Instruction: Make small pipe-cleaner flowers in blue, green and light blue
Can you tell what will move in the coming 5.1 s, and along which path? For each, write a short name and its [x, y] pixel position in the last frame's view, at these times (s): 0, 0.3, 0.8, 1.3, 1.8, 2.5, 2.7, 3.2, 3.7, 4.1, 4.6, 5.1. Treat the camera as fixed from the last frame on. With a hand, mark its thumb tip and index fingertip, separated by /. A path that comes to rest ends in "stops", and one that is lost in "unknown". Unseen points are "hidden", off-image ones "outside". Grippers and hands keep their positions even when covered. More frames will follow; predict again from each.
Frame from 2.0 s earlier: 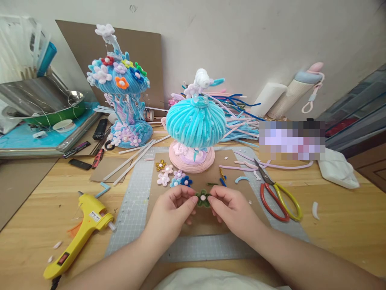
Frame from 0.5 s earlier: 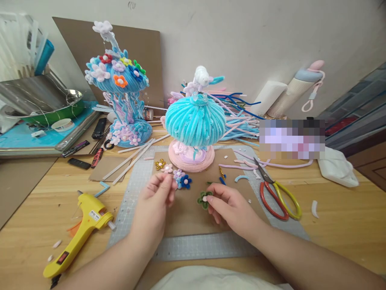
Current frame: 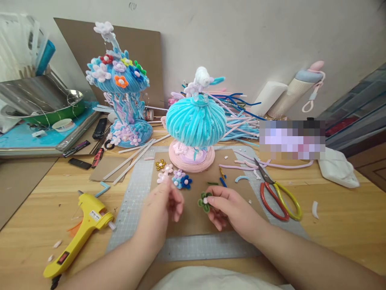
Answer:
left hand: [176, 179]/[180, 196] [204, 199]/[198, 198] [204, 198]/[198, 196] [205, 204]/[199, 204] [205, 205]/[199, 209] [203, 207]/[199, 210] [203, 204]/[199, 207] [205, 205]/[200, 203] [203, 202]/[199, 198] [197, 192]/[192, 196] [200, 198]/[199, 197] [204, 202]/[201, 206]
right hand: [204, 199]/[208, 206] [202, 199]/[205, 207] [206, 201]/[209, 212] [207, 202]/[211, 214] [207, 205]/[215, 217] [206, 209]/[216, 220] [206, 206]/[213, 217] [206, 203]/[210, 211] [207, 203]/[210, 211] stops

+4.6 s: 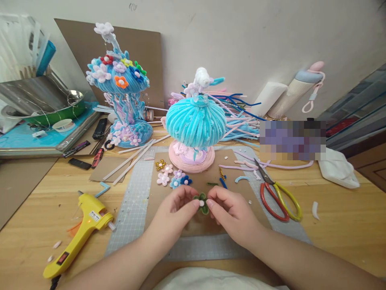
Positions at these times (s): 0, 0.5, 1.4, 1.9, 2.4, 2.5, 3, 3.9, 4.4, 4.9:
green pipe-cleaner flower: [203, 203] [200, 203] [196, 201] [192, 198] [195, 197] [196, 199] [198, 204] [198, 205] [198, 205] [201, 204]
left hand: [200, 199]/[199, 197] [204, 202]/[201, 206] [198, 200]/[196, 199] [194, 198]/[196, 195] [198, 199]/[191, 197] [199, 201]/[193, 198] [204, 205]/[200, 204] [202, 207]/[200, 213] [201, 207]/[201, 215] [206, 204]/[201, 208]
right hand: [207, 200]/[210, 210] [209, 201]/[210, 210] [288, 134]/[291, 134] [281, 121]/[288, 121] [200, 200]/[205, 217] [202, 200]/[208, 216] [204, 202]/[209, 213] [205, 211]/[215, 223] [203, 212]/[213, 224] [207, 205]/[215, 220]

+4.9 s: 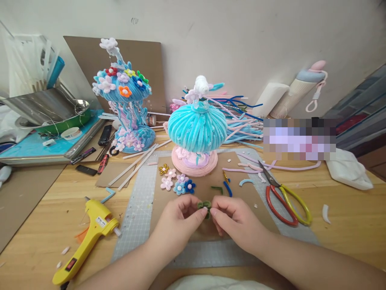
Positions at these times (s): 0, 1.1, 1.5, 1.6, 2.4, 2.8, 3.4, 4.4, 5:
left hand: [210, 208]/[205, 212] [203, 214]/[204, 213] [206, 210]/[205, 207] [204, 204]/[204, 201] [210, 216]/[209, 199] [214, 220]/[215, 200] [208, 219]/[208, 201] [208, 203]/[199, 207] [208, 208]/[203, 209]
right hand: [211, 210]/[220, 225] [207, 216]/[217, 231] [208, 212]/[217, 227] [209, 208]/[216, 222] [212, 196]/[215, 219] [214, 203]/[198, 214] [214, 199]/[206, 213] [205, 205]/[206, 204] [206, 207]/[211, 214]

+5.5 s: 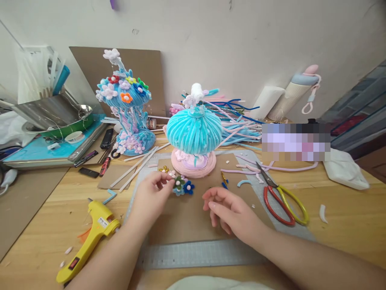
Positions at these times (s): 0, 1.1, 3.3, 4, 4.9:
translucent glue stick: [124, 175] [124, 175] [124, 175] [123, 167] [207, 189]
left hand: [176, 182]/[175, 184] [192, 202]/[200, 201] [202, 216]/[198, 226] [134, 167]/[130, 170] [201, 200]/[199, 215]
right hand: [208, 203]/[204, 201] [221, 210]/[203, 197] [228, 212]/[216, 207] [214, 211]/[211, 210] [219, 216]/[216, 220]

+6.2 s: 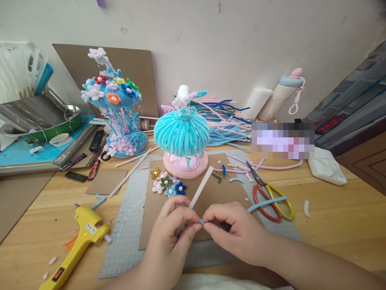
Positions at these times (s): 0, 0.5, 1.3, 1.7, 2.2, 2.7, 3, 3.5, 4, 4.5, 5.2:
long light blue pipe cleaner: [245, 211] [249, 208] [248, 210] [244, 208] [238, 210] [238, 212] [238, 215] [239, 216] [239, 216] [235, 220] [276, 235]
translucent glue stick: [198, 193] [199, 193] [189, 191] [181, 186] [202, 198] [201, 197] [206, 200] [206, 201] [206, 201] [209, 211] [200, 228]
left hand: [196, 222]/[200, 226] [202, 228]/[203, 237] [195, 219]/[197, 225] [194, 214]/[194, 218] [200, 215]/[198, 210] [202, 213]/[194, 217] [200, 212]/[198, 220] [199, 209]/[194, 220] [201, 211]/[196, 219] [198, 217]/[189, 225] [196, 220]/[186, 226]
right hand: [206, 226]/[206, 235] [211, 233]/[214, 244] [207, 223]/[209, 232] [213, 217]/[213, 223] [208, 219]/[204, 224] [208, 218]/[208, 225] [206, 219]/[208, 227] [206, 220]/[210, 229] [205, 221]/[208, 231] [206, 227]/[210, 233] [210, 238]/[206, 243]

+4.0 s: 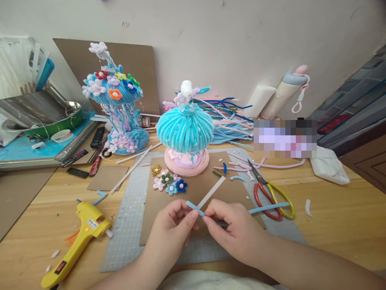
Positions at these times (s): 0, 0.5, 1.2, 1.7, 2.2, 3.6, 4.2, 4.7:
long light blue pipe cleaner: [240, 213] [236, 217] [277, 232] [204, 249] [238, 227] [205, 236] [203, 224] [196, 214]
translucent glue stick: [207, 197] [211, 206] [207, 210] [227, 251] [209, 212] [222, 233] [215, 224] [208, 206]
left hand: [201, 208]/[196, 216] [199, 214]/[190, 222] [197, 217]/[187, 223] [204, 253]/[193, 253] [198, 218]/[188, 226] [201, 240]/[188, 241] [201, 225]/[190, 235] [191, 215]/[184, 226]
right hand: [205, 218]/[209, 228] [206, 224]/[211, 230] [210, 234]/[207, 240] [208, 245]/[213, 239] [215, 231]/[213, 240] [207, 239]/[212, 236] [216, 224]/[217, 228] [213, 226]/[202, 224]

